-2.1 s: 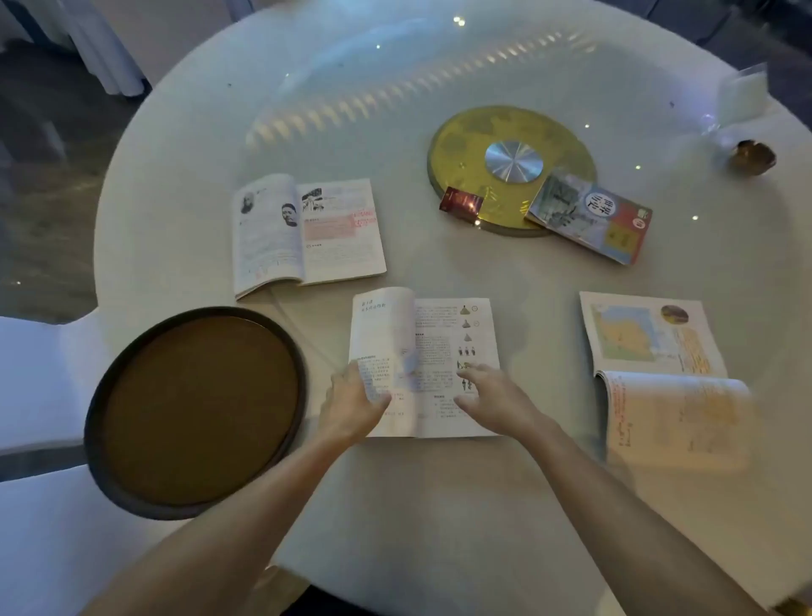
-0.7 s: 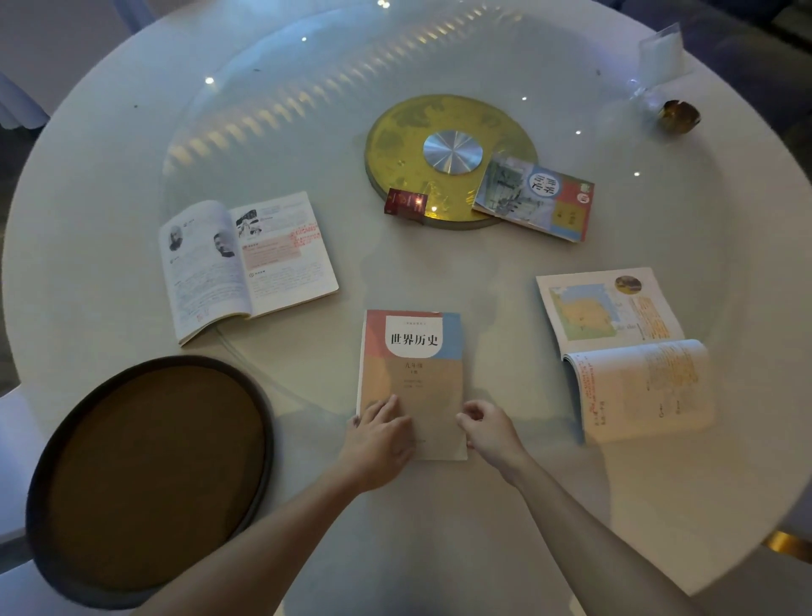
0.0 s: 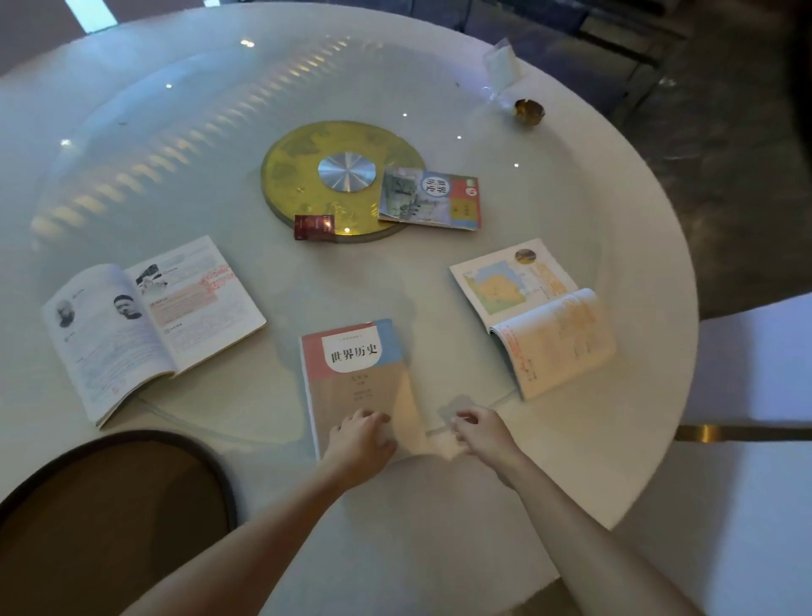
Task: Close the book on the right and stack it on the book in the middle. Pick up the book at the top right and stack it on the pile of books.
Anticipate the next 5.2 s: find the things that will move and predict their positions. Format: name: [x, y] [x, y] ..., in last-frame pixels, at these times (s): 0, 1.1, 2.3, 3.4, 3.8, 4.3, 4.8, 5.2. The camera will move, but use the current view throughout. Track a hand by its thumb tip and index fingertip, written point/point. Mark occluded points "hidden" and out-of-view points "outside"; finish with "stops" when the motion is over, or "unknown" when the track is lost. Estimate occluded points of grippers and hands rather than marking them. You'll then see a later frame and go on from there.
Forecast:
Chinese History book with horses on cover: [535, 315] [545, 316] [502, 307] [448, 336] [452, 337] [391, 376] [368, 398] [365, 394]
left hand: [399, 437]/[393, 417] [504, 345]/[507, 350] [473, 328]/[450, 329] [437, 363]/[429, 367] [437, 355]/[427, 357] [354, 401]/[354, 401] [324, 428]/[321, 422] [320, 427]/[320, 425]
right hand: [458, 419]/[459, 422] [606, 332]/[605, 333] [547, 307]/[557, 311] [499, 357]/[505, 348] [490, 342]/[497, 341] [430, 379]/[438, 382] [411, 401]/[417, 399] [412, 397]/[415, 393]

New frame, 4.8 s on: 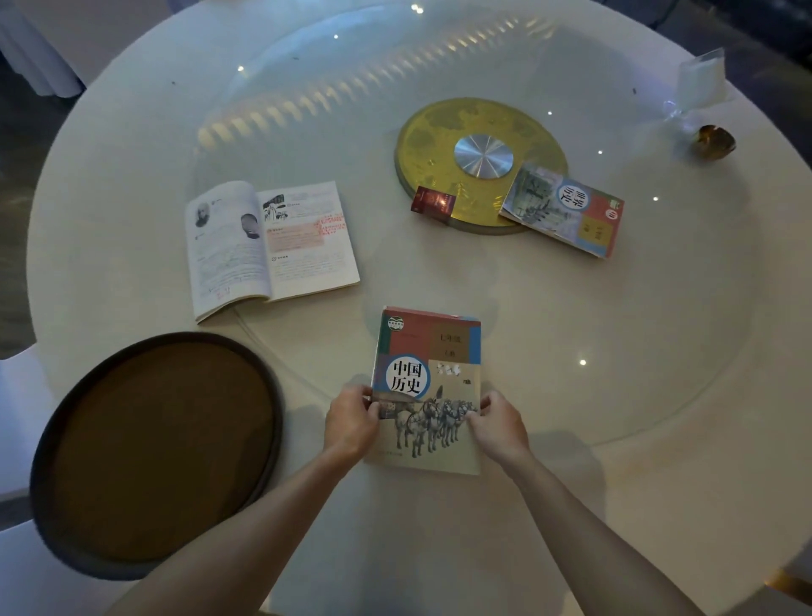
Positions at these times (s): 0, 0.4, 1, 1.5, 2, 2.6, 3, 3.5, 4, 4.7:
Chinese History book with horses on cover: [426, 389] [425, 383] [406, 399] [406, 399] [406, 399] [406, 399] [406, 399] [406, 399] [406, 399] hidden
World History book with ship on cover: [562, 210] [562, 210] [562, 210] [565, 206] [565, 226] [547, 274] [502, 291] [439, 362] [432, 381] [424, 383]
left hand: [379, 401]/[377, 394] [375, 399]/[375, 397] [504, 282]/[494, 277] [533, 213]/[499, 201] [517, 227]/[514, 223] [499, 287]/[483, 285] [440, 310]/[405, 306] [385, 355]/[384, 356] [381, 387]/[381, 388] [374, 396]/[376, 386]
right hand: [470, 410]/[477, 411] [472, 406]/[476, 403] [573, 311]/[576, 313] [608, 239]/[611, 245] [607, 260]/[611, 262] [584, 292]/[583, 279] [558, 307]/[555, 286] [494, 337]/[486, 331] [468, 371]/[468, 367] [460, 382]/[468, 375]

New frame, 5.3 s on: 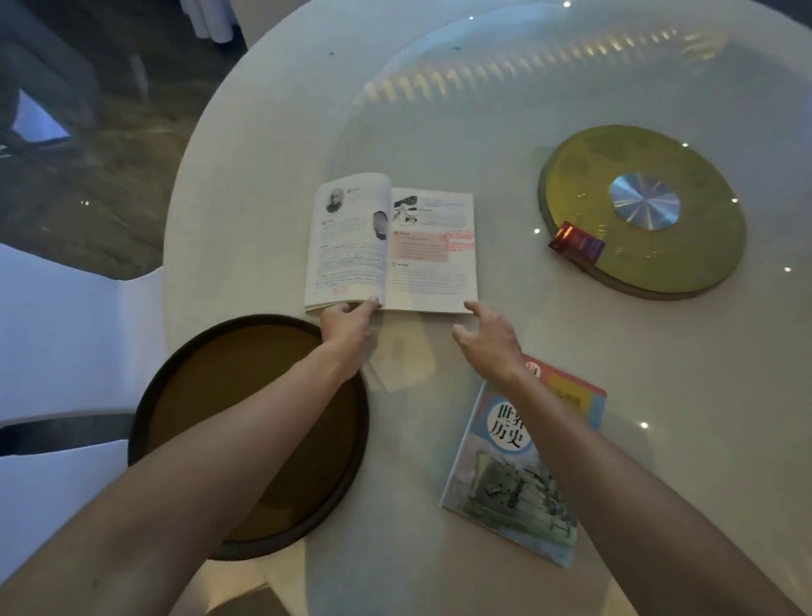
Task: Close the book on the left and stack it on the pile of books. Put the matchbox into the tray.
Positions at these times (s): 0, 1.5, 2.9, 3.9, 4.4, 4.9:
Chinese History book with yellow cover picture: [390, 248] [422, 280] [530, 406] [525, 447] [538, 437] [558, 413]
left hand: [375, 299]/[365, 302] [393, 310]/[369, 290] [484, 421]/[487, 402] [478, 452]/[470, 445] [494, 440]/[485, 428] [509, 419]/[495, 404]
right hand: [457, 329]/[466, 305] [461, 313]/[466, 314] [585, 453]/[575, 444] [578, 501]/[570, 521] [585, 486]/[576, 498] [607, 451]/[601, 464]

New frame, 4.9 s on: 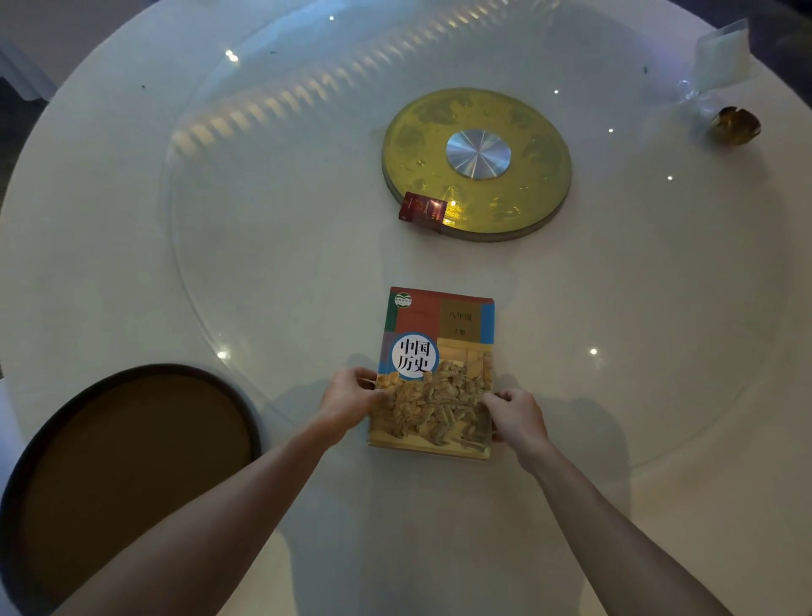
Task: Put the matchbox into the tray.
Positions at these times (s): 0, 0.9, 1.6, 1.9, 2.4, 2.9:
small red matchbox: [422, 211] [422, 211] [390, 254] [309, 300] [160, 441] [159, 471]
left hand: [390, 393]/[380, 382] [408, 231]/[389, 209] [368, 253]/[360, 257] [282, 307]/[273, 311] [138, 473]/[129, 471] [141, 502]/[131, 503]
right hand: [484, 391]/[486, 404] [444, 228]/[453, 217] [400, 239]/[407, 247] [320, 286]/[326, 285] [159, 425]/[161, 420] [145, 455]/[162, 437]

